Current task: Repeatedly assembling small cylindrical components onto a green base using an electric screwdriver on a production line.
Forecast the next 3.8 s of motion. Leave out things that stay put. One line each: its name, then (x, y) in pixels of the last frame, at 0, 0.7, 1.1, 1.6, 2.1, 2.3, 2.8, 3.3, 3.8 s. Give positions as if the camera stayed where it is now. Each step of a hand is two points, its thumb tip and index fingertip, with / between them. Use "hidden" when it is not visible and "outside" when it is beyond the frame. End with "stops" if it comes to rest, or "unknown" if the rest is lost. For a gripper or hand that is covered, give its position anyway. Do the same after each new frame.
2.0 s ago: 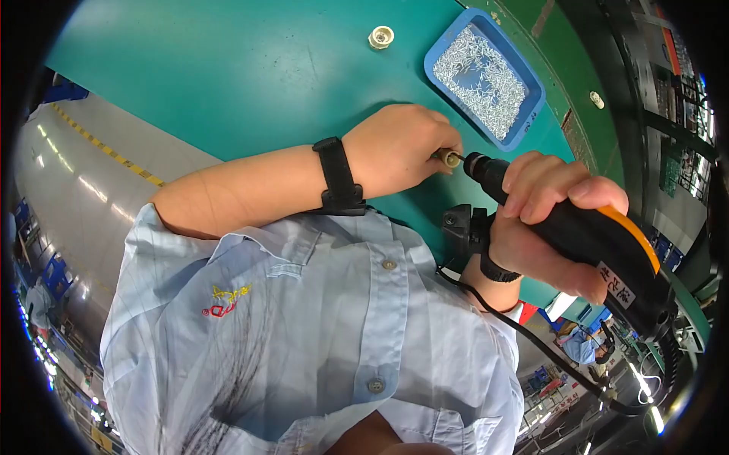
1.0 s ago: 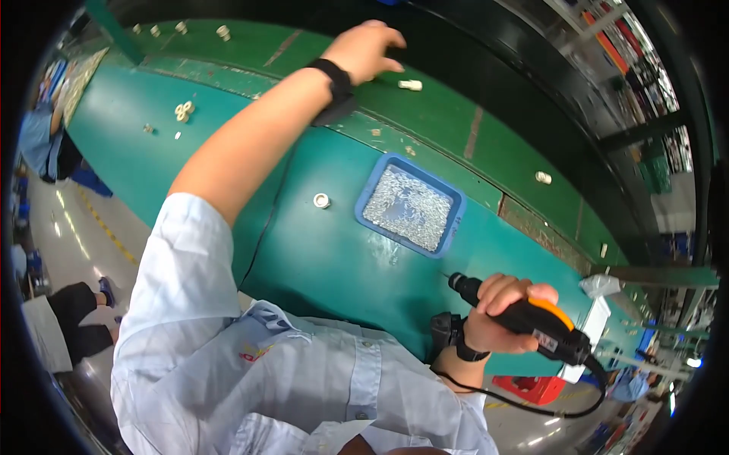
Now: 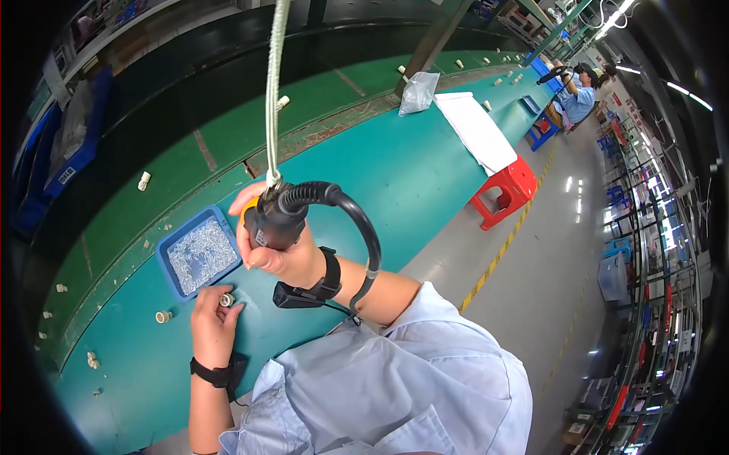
black and orange electric screwdriver: (273, 218) (262, 214) (293, 205) (252, 302) (259, 258) (230, 281) (236, 311) (220, 316) (198, 285)
left hand: (239, 308)/(230, 295) (197, 254)/(195, 251) (209, 263)/(203, 252) (257, 314)/(251, 311) (232, 310)/(226, 303) (231, 313)/(223, 310) (246, 316)/(238, 316) (250, 313)/(237, 306) (243, 294)/(234, 286)
right hand: (258, 268)/(241, 201) (251, 266)/(243, 203) (259, 229)/(248, 180) (268, 305)/(245, 274) (206, 304)/(206, 257) (211, 303)/(206, 263) (253, 317)/(209, 285) (229, 316)/(193, 292) (179, 280)/(179, 247)

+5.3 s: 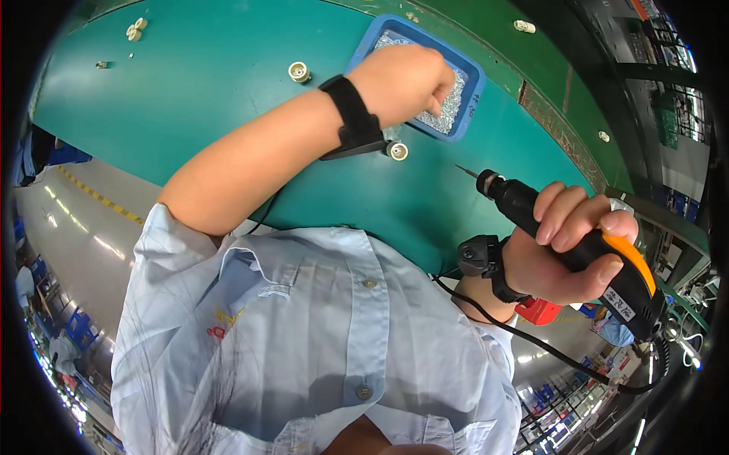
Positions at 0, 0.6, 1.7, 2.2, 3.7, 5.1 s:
black and orange electric screwdriver: (569, 241) (560, 260) (534, 202) (519, 177) (576, 247) (572, 261)
cream cylindrical socket: (398, 150) hidden (402, 150) (404, 153) outside hidden
left hand: (433, 102)/(429, 93) (409, 152)/(407, 144) (400, 161)/(405, 144) (398, 162)/(408, 145) outside (427, 137)/(435, 127)
right hand: (617, 288)/(617, 220) (627, 340)/(634, 269) (599, 218)/(565, 140) (540, 163)/(525, 120) (600, 264)/(597, 219) (619, 324)/(627, 256)

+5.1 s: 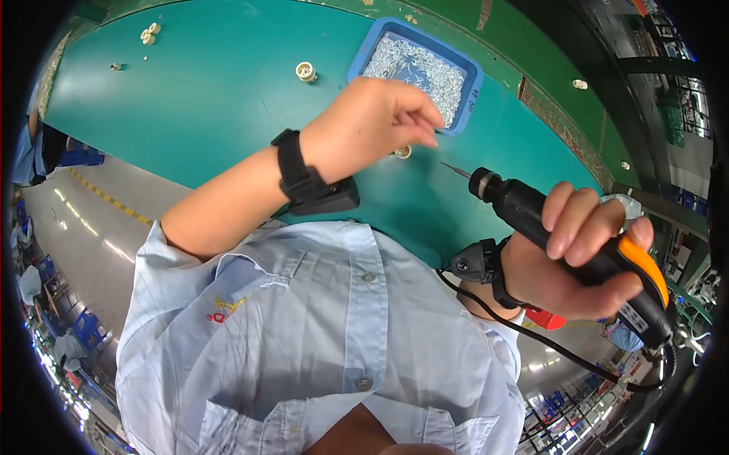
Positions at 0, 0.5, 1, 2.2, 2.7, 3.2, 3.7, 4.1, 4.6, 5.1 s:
black and orange electric screwdriver: (575, 241) (549, 250) (532, 189) (573, 212) (577, 228) (557, 239) (547, 214) (533, 173) (518, 148) (587, 242)
cream cylindrical socket: (402, 151) (404, 148) (407, 145) (403, 148) (403, 148) (403, 148) (403, 148) (403, 147) (402, 144) outside
left hand: (426, 130)/(434, 120) (411, 182)/(407, 164) (412, 163)/(411, 147) (420, 117)/(422, 103) (427, 80)/(424, 79) (410, 164)/(412, 157) (413, 160)/(413, 144) (405, 162)/(415, 143) (406, 160)/(414, 142) (365, 6)/outside
right hand: (631, 306)/(634, 231) (620, 335)/(619, 241) (595, 192)/(562, 124) (643, 263)/(627, 180) (623, 254)/(607, 192) (630, 316)/(624, 226) (613, 260)/(588, 170) (562, 159)/(543, 108) (527, 125)/(501, 98) (640, 298)/(642, 229)

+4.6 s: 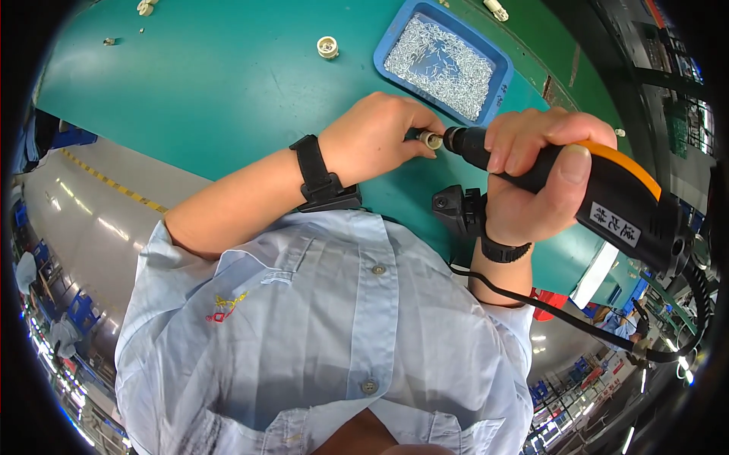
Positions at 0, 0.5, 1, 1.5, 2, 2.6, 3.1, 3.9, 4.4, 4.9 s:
black and orange electric screwdriver: (569, 180) (606, 267) (602, 253) (603, 260) (595, 270) (597, 264) (599, 259) (577, 280) (572, 231) (567, 199)
cream cylindrical socket: (432, 140) outside outside (526, 11) stops
cream cylindrical socket: hidden outside outside (429, 150) (424, 148) (424, 148) (424, 148) (424, 148) (428, 144) (431, 139)
left hand: (428, 152)/(437, 134) outside outside (424, 154)/(434, 141) (446, 92)/(448, 81) (454, 75)/(451, 70) (463, 61)/(463, 57) (440, 168)/(441, 158) (432, 163)/(437, 142) (437, 155)/(438, 139)
right hand: (585, 162)/(557, 121) (641, 323)/(654, 264) (628, 278)/(627, 230) (630, 287)/(633, 230) (622, 301)/(627, 246) unknown

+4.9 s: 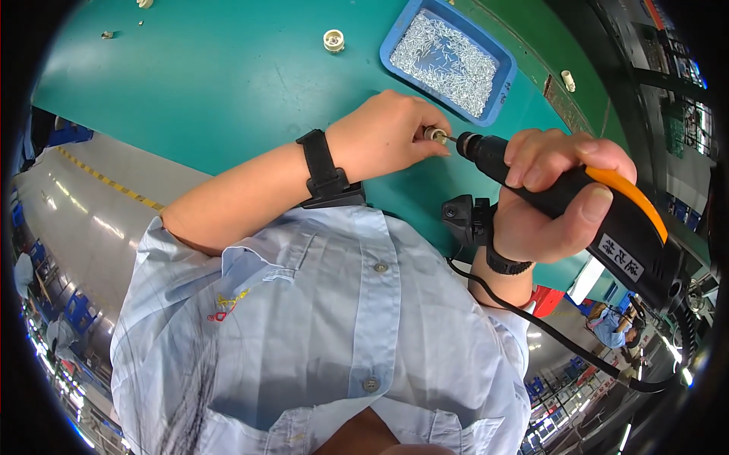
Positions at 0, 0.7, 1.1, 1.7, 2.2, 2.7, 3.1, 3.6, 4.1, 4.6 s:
black and orange electric screwdriver: (575, 199) (571, 169) (601, 248) (603, 262) (577, 263) (567, 254) (576, 260) (577, 254) (566, 232) (572, 213)
cream cylindrical socket: (436, 135) (436, 131) (409, 173) (409, 173) (409, 173) (409, 173) (409, 144) (441, 147) (444, 154) (446, 154)
left hand: (442, 151)/(443, 135) (441, 150)/(442, 132) (461, 82)/(457, 72) (455, 122)/(463, 115) (434, 164)/(438, 156) (348, 156)/(346, 127) (395, 150)/(399, 135) (434, 156)/(445, 140) stops
right hand: (602, 204)/(589, 139) (590, 164)/(574, 113) (636, 300)/(639, 231) (643, 328)/(657, 260) (627, 336)/(636, 263) (622, 316)/(624, 241) (627, 314)/(634, 259) (613, 300)/(619, 222) (580, 238)/(577, 177) (577, 208)/(569, 163)

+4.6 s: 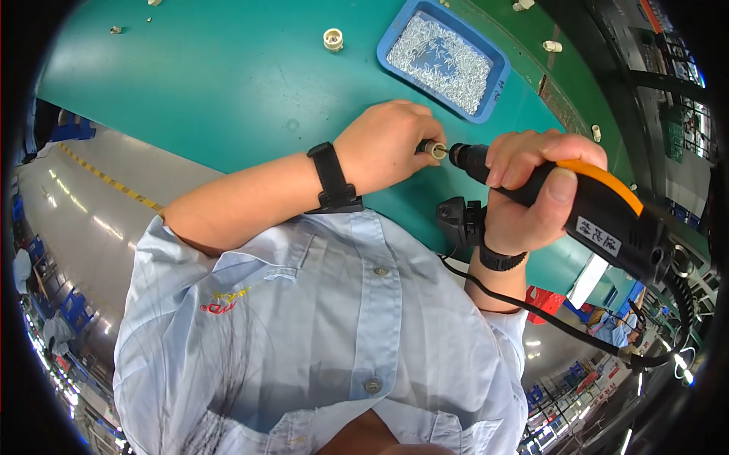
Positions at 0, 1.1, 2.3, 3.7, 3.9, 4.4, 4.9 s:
black and orange electric screwdriver: (564, 196) (595, 281) (593, 264) (537, 167) (509, 138) hidden hidden
cream cylindrical socket: (437, 150) outside stops
cream cylindrical socket: (524, 3) (574, 98) (412, 146) stops
cream cylindrical socket: hidden outside outside (299, 4) stops
cream cylindrical socket: hidden hidden hidden outside outside outside (241, 5)
left hand: (429, 160)/(437, 146) (536, 95)/(536, 90) outside outside outside (268, 11)/outside (240, 13)/outside
right hand: (567, 187)/(558, 147) (610, 293)/(612, 258) (609, 271)/(608, 237) (626, 183)/(624, 182) (621, 142)/(625, 144) (611, 203)/(615, 198) (628, 222)/(636, 214)

